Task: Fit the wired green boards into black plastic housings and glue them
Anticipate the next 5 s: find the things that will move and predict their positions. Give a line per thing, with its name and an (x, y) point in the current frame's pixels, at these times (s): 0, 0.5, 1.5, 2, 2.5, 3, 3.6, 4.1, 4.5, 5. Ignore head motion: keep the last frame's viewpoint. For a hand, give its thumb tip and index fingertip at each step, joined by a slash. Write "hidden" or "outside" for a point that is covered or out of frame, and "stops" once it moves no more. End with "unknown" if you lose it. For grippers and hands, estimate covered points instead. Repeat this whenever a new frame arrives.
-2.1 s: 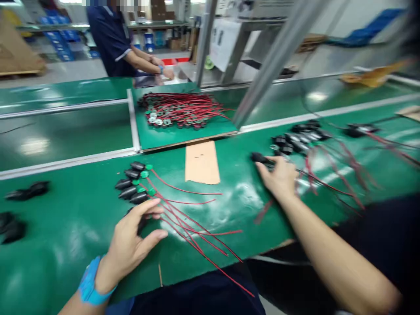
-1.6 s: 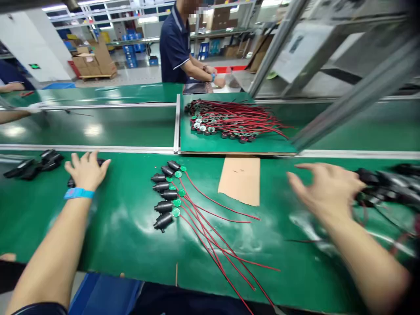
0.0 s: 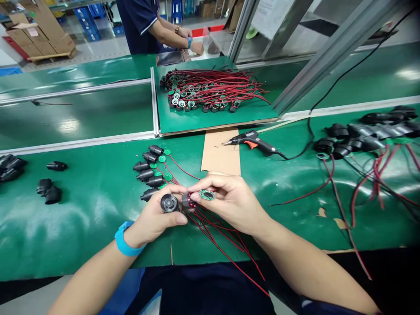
black hot glue gun: (251, 140) (251, 140) (251, 140) (251, 140) (251, 140) (251, 140) (251, 139) (255, 132) (222, 155) (215, 161)
black plastic housing: (169, 203) (174, 202) (187, 203) (177, 226) (189, 204) (177, 207) (171, 201) (163, 195) stops
green board with red wires: (206, 195) (202, 200) (202, 192) (188, 220) (202, 198) (191, 202) (181, 188) stops
left hand: (189, 218)/(187, 193) (190, 205)/(184, 193) (190, 212)/(194, 191) (182, 235)/(185, 217) (189, 206)/(198, 196) (186, 205)/(185, 196) (179, 197)/(182, 192) (181, 194)/(174, 184) (182, 194)/(174, 185) (184, 195)/(176, 186)
right hand: (189, 198)/(187, 194) (193, 196)/(190, 193) (201, 196)/(202, 197) (193, 222)/(181, 217) (191, 207)/(192, 191) (188, 212)/(188, 191) (248, 146)/(255, 138) (249, 149)/(253, 141) (217, 167)/(229, 158) (213, 172)/(218, 159)

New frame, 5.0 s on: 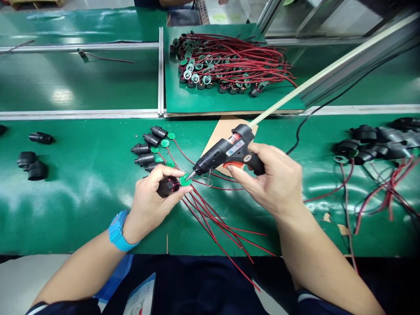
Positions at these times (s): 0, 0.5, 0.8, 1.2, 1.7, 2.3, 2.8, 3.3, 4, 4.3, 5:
black hot glue gun: (231, 151) (239, 155) (235, 146) (247, 136) (252, 137) stops
black plastic housing: (168, 186) (166, 184) (165, 184) (165, 185) (185, 185) (190, 187) (186, 183) (184, 185) (266, 184) (391, 208) (304, 175)
green board with red wires: (186, 180) (184, 179) (184, 178) (182, 178) (197, 176) (192, 186) (188, 183) (186, 188) hidden hidden hidden
black housing with wired green board: hidden hidden hidden hidden hidden hidden hidden hidden hidden (152, 197) (165, 200)
left hand: (190, 187)/(180, 176) (188, 186)/(179, 175) (187, 184)/(178, 175) (186, 186)/(177, 175) (193, 193)/(192, 171) (197, 196)/(199, 177) (191, 187)/(197, 173) (190, 189)/(192, 170) (194, 208)/(194, 173) (158, 186)/(143, 174) (163, 204)/(165, 197)
right hand: (227, 164)/(235, 150) (229, 170)/(240, 153) (231, 160)/(245, 146) (254, 143)/(258, 139) (204, 181)/(201, 180) (214, 194)/(202, 186) (207, 194)/(194, 183) (202, 199)/(194, 192) (266, 196)/(271, 193) (380, 224)/(378, 221) (195, 199)/(195, 190)

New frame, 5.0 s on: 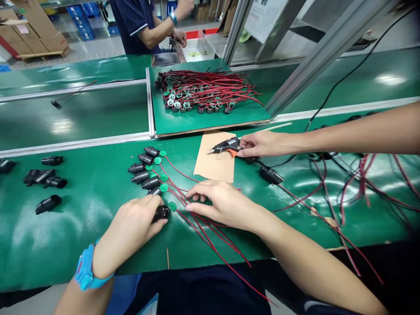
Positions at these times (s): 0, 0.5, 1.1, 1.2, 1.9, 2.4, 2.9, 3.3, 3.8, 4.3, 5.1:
black plastic housing: (48, 204) (48, 204) (48, 204) (48, 204) (63, 198) (141, 170) (146, 174) (146, 177) (138, 188) (163, 200) (179, 212)
green board with red wires: hidden hidden hidden hidden hidden hidden hidden (199, 119) (170, 185) (202, 192) (199, 208)
black housing with wired green board: (161, 214) (171, 203) (159, 203) (153, 214) stops
left hand: (161, 218)/(161, 211) (177, 208)/(176, 193) (168, 208)/(163, 194) (156, 191)/(152, 180) (73, 195)/(68, 191) (149, 166)/(152, 160) (155, 173)/(157, 167) (159, 175)/(160, 172) (154, 187)/(161, 180) (184, 210)/(172, 195) (195, 229)/(192, 209)
right hand: (186, 208)/(187, 200) (181, 203)/(189, 210) (223, 130)/(218, 127) (234, 117)/(230, 107) (214, 113)/(211, 101) (205, 113)/(203, 117) (201, 118)/(194, 118) (198, 118)/(194, 119) (173, 188)/(146, 177) (184, 193)/(184, 191) (190, 214)/(182, 204)

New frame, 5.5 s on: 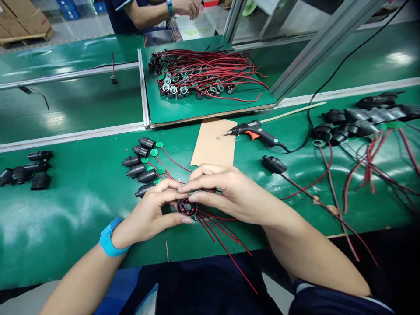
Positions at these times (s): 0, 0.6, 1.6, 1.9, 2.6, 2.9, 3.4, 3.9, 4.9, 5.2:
black hot glue gun: (252, 130) (252, 130) (252, 130) (252, 130) (251, 125) (237, 146) (229, 161) (231, 164) (228, 141) (228, 141)
black plastic housing: (187, 207) (183, 240) (171, 218) (168, 208) (162, 196) (162, 197) (160, 197) (160, 197) (157, 201) (164, 195)
green board with red wires: (196, 194) (193, 235) (189, 207) (183, 202) (179, 188) (181, 187) (181, 188) (181, 188) (179, 190) (182, 183)
left hand: (192, 221)/(196, 202) (183, 244)/(189, 225) (195, 218)/(184, 198) (186, 209)/(180, 195) (181, 193)/(174, 183) (183, 193)/(176, 183) (184, 195)/(176, 184) (185, 195)/(175, 184) (182, 196)/(174, 184) (184, 200)/(179, 179)
right hand: (191, 200)/(178, 195) (205, 237)/(183, 221) (194, 217)/(197, 215) (240, 143)/(238, 140) (249, 136)/(253, 131) (224, 158)/(239, 153) (224, 167)/(225, 154) (230, 167)/(229, 160) (197, 191)/(190, 180) (189, 190)/(188, 186)

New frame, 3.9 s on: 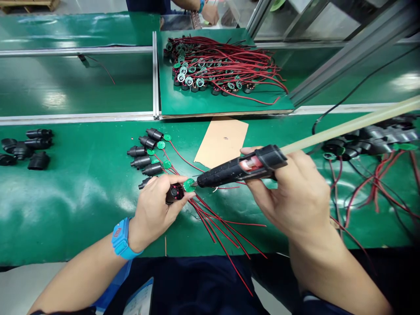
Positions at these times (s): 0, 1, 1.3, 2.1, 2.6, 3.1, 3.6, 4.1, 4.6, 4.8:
black hot glue gun: (248, 166) (248, 141) stops
black plastic housing: (174, 193) (172, 196) (178, 190) (184, 193) (178, 189) (181, 193) (203, 210) (243, 192) (279, 176) (292, 170)
green board with red wires: (190, 186) (189, 187) (193, 180) (187, 193) (180, 189) (183, 194) hidden hidden hidden hidden
left hand: (194, 193)/(184, 180) (191, 194)/(184, 181) (192, 197)/(189, 176) (193, 201)/(201, 186) (183, 188)/(189, 182) (185, 195)/(190, 191) (200, 223)/(201, 186) (187, 192)/(181, 160) (105, 171)/(98, 175) (166, 209)/(152, 197)
right hand: (245, 169)/(247, 161) (208, 191)/(200, 178) (200, 189)/(198, 184) (202, 203)/(192, 202) (203, 198)/(200, 193) (201, 210)/(197, 194) (217, 225)/(207, 210) unknown

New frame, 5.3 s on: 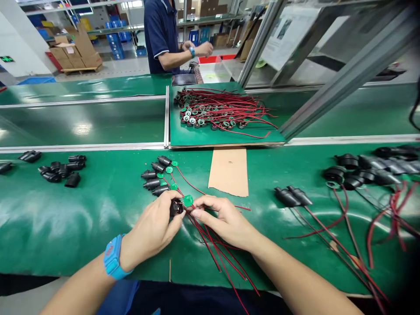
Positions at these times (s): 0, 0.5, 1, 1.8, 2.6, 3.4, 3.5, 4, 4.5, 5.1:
black hot glue gun: (236, 170) (236, 170) (266, 162) (257, 160) (222, 187) (227, 171) (227, 173) (222, 173) stops
black housing with wired green board: (177, 207) (169, 212) (165, 213) (168, 210) (170, 210) (166, 210) (166, 210) (173, 210) (180, 215) (180, 215)
left hand: (181, 213)/(181, 199) (180, 213)/(179, 201) (177, 213)/(176, 202) (180, 210)/(178, 200) (184, 211)/(179, 201) (180, 211)/(176, 200) (182, 212)/(176, 201) (182, 214)/(180, 191) (190, 225)/(192, 208) (184, 219)/(190, 214)
right hand: (192, 210)/(192, 215) (186, 214)/(185, 219) (268, 167)/(276, 159) (241, 171)/(260, 170) (221, 191)/(226, 190) (227, 180)/(239, 179) (227, 181)/(240, 175) (186, 213)/(188, 213) (197, 218)/(186, 212) (198, 227)/(185, 220)

